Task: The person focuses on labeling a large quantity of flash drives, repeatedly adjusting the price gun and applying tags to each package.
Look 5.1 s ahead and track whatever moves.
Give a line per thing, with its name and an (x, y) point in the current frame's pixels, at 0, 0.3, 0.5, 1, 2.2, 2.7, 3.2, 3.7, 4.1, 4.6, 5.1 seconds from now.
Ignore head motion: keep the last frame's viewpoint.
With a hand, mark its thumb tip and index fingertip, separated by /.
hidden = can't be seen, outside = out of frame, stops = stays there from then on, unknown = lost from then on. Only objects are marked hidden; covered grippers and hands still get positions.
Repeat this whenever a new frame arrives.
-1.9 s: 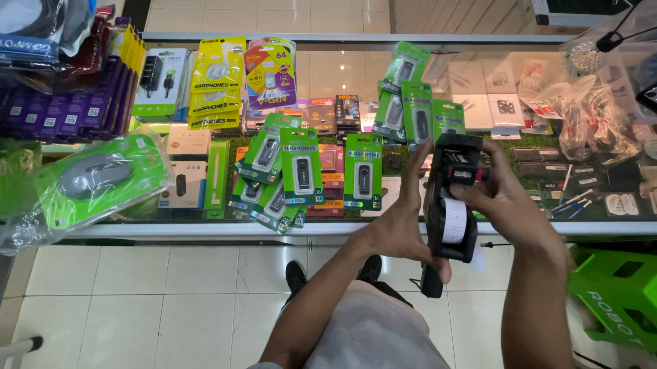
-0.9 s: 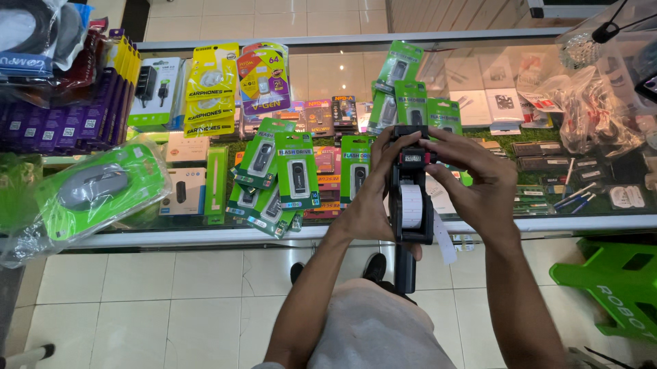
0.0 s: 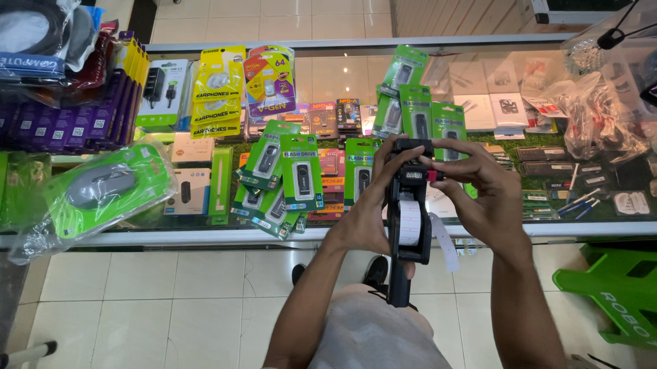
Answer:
black price gun: (410, 205) (408, 209) (410, 212) (411, 212) (406, 214) (404, 216) (405, 218) (403, 214) stops
left hand: (413, 283)/(418, 149) (419, 274)/(419, 150) (419, 276)/(421, 157) (420, 272)/(421, 156) (413, 277)/(419, 158) (412, 280)/(417, 160) (411, 284)/(418, 161) (409, 279)/(415, 157) stops
right hand: (436, 178)/(437, 165) (432, 183)/(436, 166) (431, 188)/(436, 173) (432, 187)/(437, 177) (436, 191)/(439, 178) (432, 194)/(438, 183) (433, 196)/(441, 183) (433, 190)/(437, 178) (437, 191)/(438, 180) (436, 185)/(437, 177) (441, 192)/(440, 182)

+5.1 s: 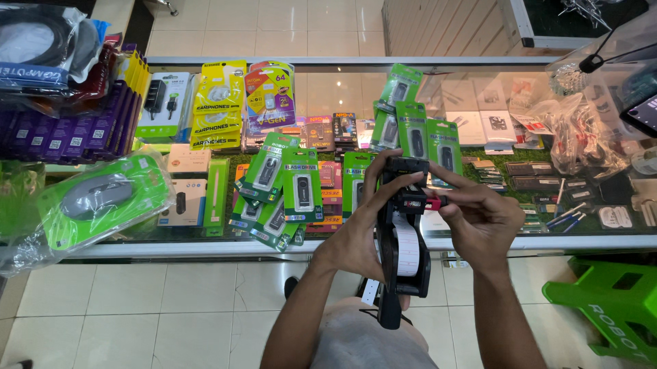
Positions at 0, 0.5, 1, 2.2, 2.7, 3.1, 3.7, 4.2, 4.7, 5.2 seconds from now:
black price gun: (403, 228) (402, 230) (403, 230) (443, 189) (441, 176) (440, 181) (445, 184) (465, 181) (455, 180) (457, 181)
green flash drive pack: (357, 186) (357, 186) (357, 186) (357, 186) (357, 186) (357, 186) (357, 186) (363, 187) (349, 187) (333, 152)
left hand: (411, 290)/(417, 173) (412, 293)/(415, 175) (409, 294)/(414, 170) (493, 223)/(438, 147) (367, 151)/(368, 123) (347, 149)/(349, 132) (364, 151)/(368, 133) (402, 206)/(357, 159) (385, 206)/(343, 160) (350, 164)/(331, 129)
right hand: (441, 207)/(440, 198) (441, 207)/(440, 203) (440, 207)/(440, 200) (429, 239)/(420, 228) (409, 211)/(444, 235) (408, 218)/(442, 242) (413, 225)/(445, 253) (431, 215)/(462, 243) (424, 220)/(450, 241) (427, 219)/(451, 241)

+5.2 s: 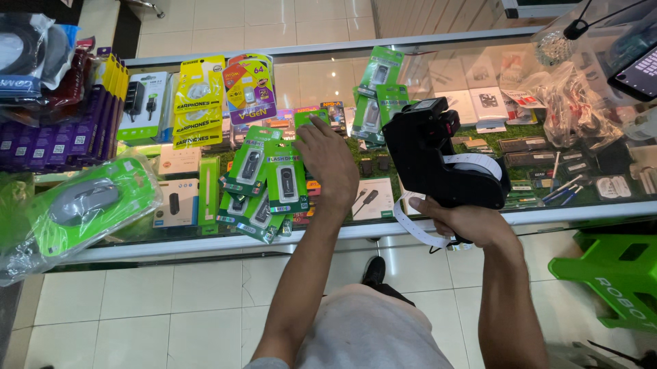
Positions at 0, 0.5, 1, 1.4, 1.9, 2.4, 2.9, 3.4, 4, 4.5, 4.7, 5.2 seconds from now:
black price gun: (439, 161) (443, 162) (445, 157) (446, 155) (446, 154) (448, 154) (448, 154) (451, 156) (449, 156) (473, 150) (482, 146) (490, 145)
green flash drive pack: (315, 141) (312, 144) (312, 144) (312, 144) (312, 144) (312, 144) (299, 130) stops
green flash drive pack: (368, 115) (364, 113) (358, 119) (356, 127) (355, 169) (368, 190) (365, 196) (367, 190) (353, 187) (342, 185) (341, 182) (340, 172)
green flash drive pack: (286, 176) (286, 176) (286, 176) (286, 176) (286, 176) (286, 176) (275, 168) stops
green flash drive pack: (250, 161) (250, 161) (250, 161) (250, 161) (250, 161) (250, 161) (235, 164) stops
green flash drive pack: (381, 72) (381, 72) (371, 75) (365, 77) (357, 102) (360, 93) stops
green flash drive pack: (392, 108) (392, 108) (392, 108) (388, 122) (383, 130) (387, 125) stops
left hand: (336, 153)/(313, 119) (384, 127)/(373, 106) (388, 133)/(361, 112) (372, 140)/(348, 115) (360, 188)/(342, 159) (390, 193)/(351, 173) (332, 155)/(314, 137) (415, 199)/(377, 149) (371, 184)/(355, 151) (364, 178)/(355, 137) (361, 175)/(352, 131) (359, 159)/(352, 130)
right hand: (413, 202)/(436, 222) (413, 196)/(444, 222) (416, 191)/(446, 215) (419, 191)/(448, 215) (416, 191)/(446, 217) (418, 192)/(448, 215) (420, 192)/(449, 217) (424, 193)/(453, 221) (424, 197)/(448, 219) (452, 189)/(480, 215) (460, 184)/(490, 209) (470, 184)/(501, 204)

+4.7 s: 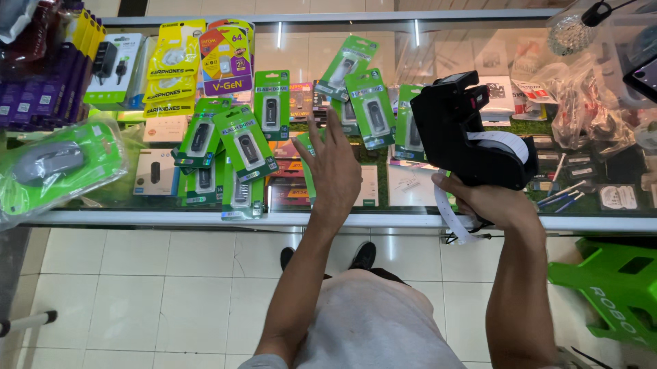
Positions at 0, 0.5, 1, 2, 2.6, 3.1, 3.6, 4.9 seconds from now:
black price gun: (467, 138) (475, 137) (437, 155) (416, 155) (459, 130) (455, 132) (480, 129) (474, 128)
small white price label: hidden hidden hidden hidden (314, 162) (302, 177) (308, 169) (362, 189)
left hand: (339, 158)/(332, 110) (339, 141)/(333, 108) (382, 135)/(377, 94) (346, 125)/(346, 116) (335, 144)/(323, 111) (299, 169)/(325, 116) (305, 163)/(329, 117) (362, 192)/(344, 108)
right hand: (438, 177)/(466, 208) (450, 179)/(479, 204) (412, 194)/(444, 228) (370, 195)/(379, 211) (429, 174)/(433, 186) (440, 175)/(466, 163) (460, 172)/(498, 163) (366, 181)/(362, 185)

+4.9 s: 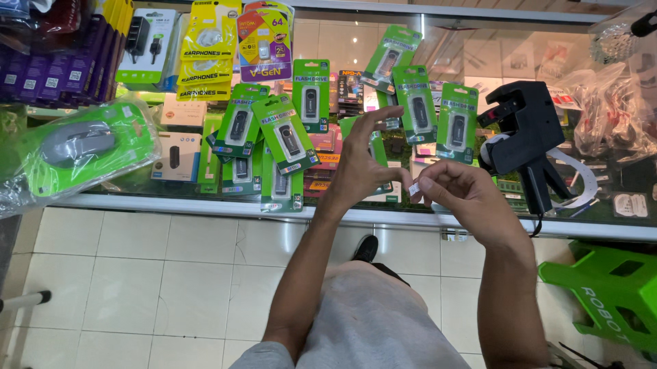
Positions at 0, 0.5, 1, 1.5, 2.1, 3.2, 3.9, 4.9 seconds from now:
small white price label: (414, 189) (432, 171) (408, 148) (396, 155) (317, 137) hidden hidden hidden
green flash drive pack: (286, 134) (286, 134) (286, 134) (286, 134) (286, 134) (325, 130) (358, 137) (360, 125)
green flash drive pack: (240, 120) (240, 120) (240, 120) (240, 120) (230, 131) (204, 136) stops
green flash drive pack: (282, 178) (282, 178) (282, 178) (282, 178) (282, 178) (313, 172) (309, 170) (299, 172)
green flash drive pack: hidden hidden hidden hidden hidden (330, 171) (350, 155) (347, 151)
left hand: (418, 192)/(400, 105) (410, 168)/(393, 121) (263, 131)/(231, 104) (255, 140)/(235, 114) (246, 147)/(198, 123) (319, 195)/(309, 135) (303, 205)/(305, 150) (316, 193)/(285, 136)
right hand: (419, 181)/(412, 185) (442, 168)/(439, 169) (418, 165)/(413, 151) (405, 170)/(403, 151) (314, 182)/(325, 125) (330, 212)/(320, 137) (381, 182)/(364, 123) (354, 171)/(350, 150)

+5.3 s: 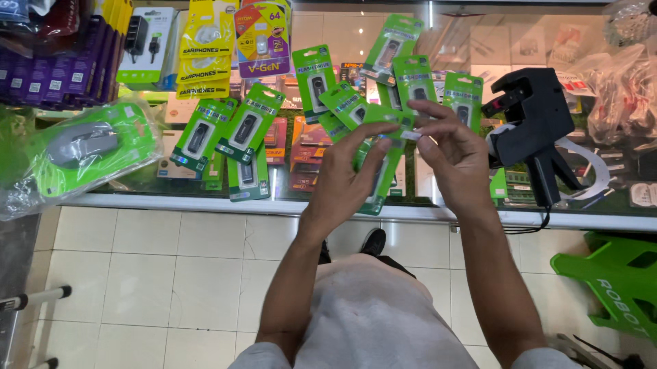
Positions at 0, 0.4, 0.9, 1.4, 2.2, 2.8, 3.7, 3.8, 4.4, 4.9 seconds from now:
small white price label: (410, 135) (439, 126) (447, 125) (433, 136) (430, 135) (427, 132) (424, 131) (423, 132) (428, 135) (417, 137)
green flash drive pack: (382, 162) (419, 161) (422, 174) (425, 174) (423, 175) (422, 174) (419, 173) (418, 173) (410, 175) (400, 176)
left hand: (385, 141)/(399, 122) (427, 135)/(431, 118) (432, 144)/(443, 128) (426, 142)/(438, 126) (406, 144)/(427, 133) (406, 138)/(428, 128) (410, 139)/(430, 127) (411, 137)/(432, 125) (393, 138)/(413, 125) (380, 135)/(397, 121)
right hand: (420, 139)/(418, 131) (452, 129)/(449, 123) (460, 129)/(456, 124) (444, 140)/(442, 134) (438, 135)/(436, 130) (436, 130)/(432, 126) (433, 131)/(429, 127) (434, 132)/(429, 128) (441, 136)/(432, 135) (425, 137)/(418, 135)

